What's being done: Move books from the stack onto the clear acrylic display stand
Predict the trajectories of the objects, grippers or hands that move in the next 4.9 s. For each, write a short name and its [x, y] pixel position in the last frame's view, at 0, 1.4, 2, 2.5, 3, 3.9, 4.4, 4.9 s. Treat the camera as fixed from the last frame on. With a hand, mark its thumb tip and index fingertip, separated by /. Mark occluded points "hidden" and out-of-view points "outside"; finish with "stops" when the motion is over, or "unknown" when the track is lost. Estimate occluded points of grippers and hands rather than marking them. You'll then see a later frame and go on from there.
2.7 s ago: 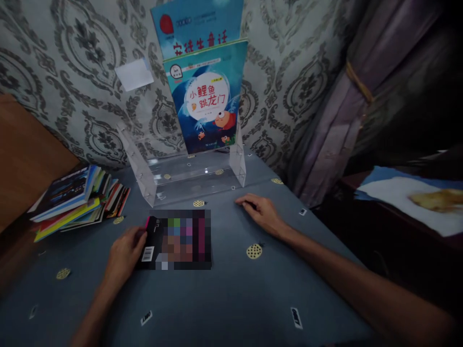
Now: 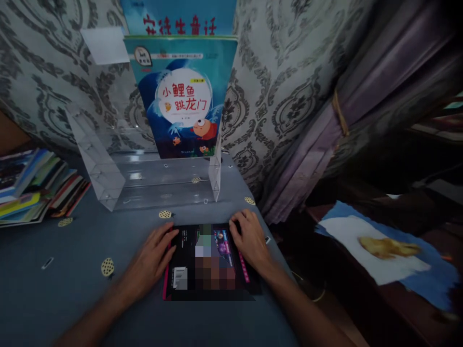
black and magenta book: [208, 258] [209, 270] [218, 275] [223, 269] [221, 269] [221, 267] [225, 267] [222, 264]
left hand: [171, 247]/[180, 231] [164, 259]/[176, 248] [181, 242]/[193, 234] [183, 239]/[195, 232] [183, 243]/[193, 233] [181, 243]/[192, 232] [208, 228]/[218, 228] [220, 219]/[231, 220]
right hand: [231, 221]/[230, 225] [242, 244]/[244, 254] [242, 265]/[249, 280] [243, 251]/[235, 243] [208, 243]/[191, 227] [222, 232]/[209, 216] [242, 223]/[232, 209] [243, 223]/[233, 207]

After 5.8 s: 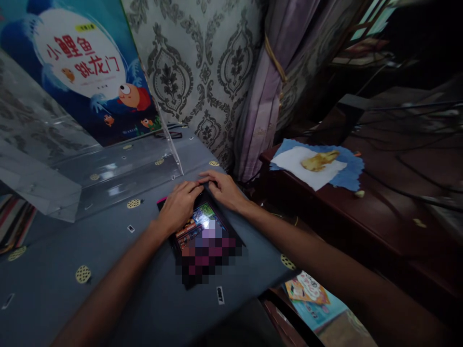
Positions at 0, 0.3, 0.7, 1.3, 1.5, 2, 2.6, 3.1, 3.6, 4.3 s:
left hand: [195, 195]/[206, 189] [195, 199]/[207, 192] [196, 202]/[209, 196] [199, 206]/[212, 202] [203, 208]/[213, 203] [205, 213]/[216, 205] [204, 218]/[220, 208] [206, 222]/[221, 212] [203, 223]/[221, 213] [206, 227]/[225, 219]
right hand: [210, 184]/[196, 176] [210, 185]/[196, 179] [211, 184]/[197, 180] [211, 185]/[197, 182] [212, 186]/[198, 182] [217, 190]/[201, 187] [218, 194]/[200, 187] [220, 200]/[202, 200] [216, 202]/[201, 202] [221, 204]/[205, 206]

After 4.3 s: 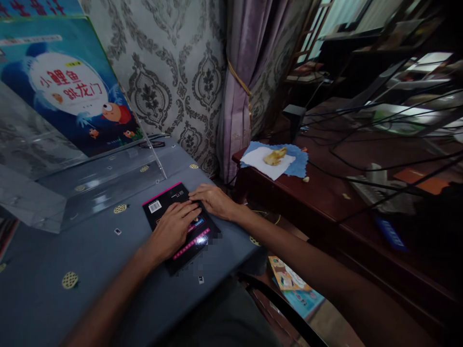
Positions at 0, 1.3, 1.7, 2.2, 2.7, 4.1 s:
left hand: [187, 220]/[203, 211] [195, 231]/[211, 224] [201, 241]/[218, 233] [200, 257]/[218, 241] [199, 274]/[213, 248] [161, 287]/[178, 261]
right hand: [200, 199]/[187, 203] [214, 212]/[195, 212] [218, 217]/[198, 218] [233, 240]/[208, 232] [232, 255]/[209, 241] [189, 266]/[169, 258]

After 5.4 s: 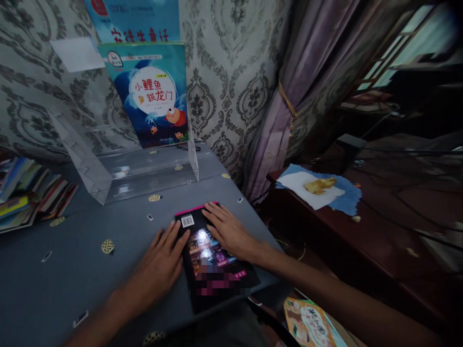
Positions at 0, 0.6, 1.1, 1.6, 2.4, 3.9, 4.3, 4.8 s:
black and magenta book: [212, 253] [192, 240] [202, 221] [220, 222] [191, 234] [192, 228] stops
left hand: [179, 254]/[191, 232] [161, 232]/[161, 210] [181, 221]/[187, 199] [188, 230]/[194, 217] [167, 206]/[172, 193] [158, 207]/[161, 211] [161, 213]/[168, 203] [161, 214]/[169, 203]
right hand: [208, 226]/[199, 212] [192, 216]/[187, 203] unknown

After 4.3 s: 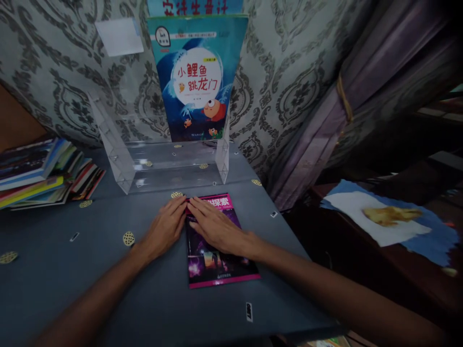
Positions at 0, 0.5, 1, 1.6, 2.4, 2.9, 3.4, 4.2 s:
left hand: [183, 214]/[191, 204] [183, 215]/[192, 205] [188, 213]/[192, 203] [189, 214]/[192, 203] [226, 215]/[234, 206] [232, 218]/[237, 210] [239, 236]/[243, 224] [251, 276]/[256, 260]
right hand: [189, 224]/[184, 206] [183, 226]/[183, 201] [189, 225]/[190, 202] [203, 218]/[207, 199] [239, 190]/[228, 181] [236, 190]/[224, 191] unknown

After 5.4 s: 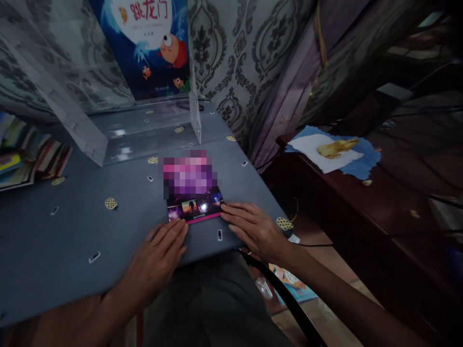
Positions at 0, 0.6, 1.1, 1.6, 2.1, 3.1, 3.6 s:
left hand: [183, 245]/[194, 224] [173, 204]/[172, 185] [174, 200]/[176, 183] [193, 208]/[203, 193] [222, 224]/[229, 209] [182, 192]/[176, 176] [171, 169]/[178, 169]
right hand: [230, 226]/[216, 216] [205, 198]/[204, 180] [203, 167]/[196, 158] [208, 156]/[201, 149] [208, 156]/[200, 149] [200, 195]/[196, 177] [207, 185]/[207, 164]

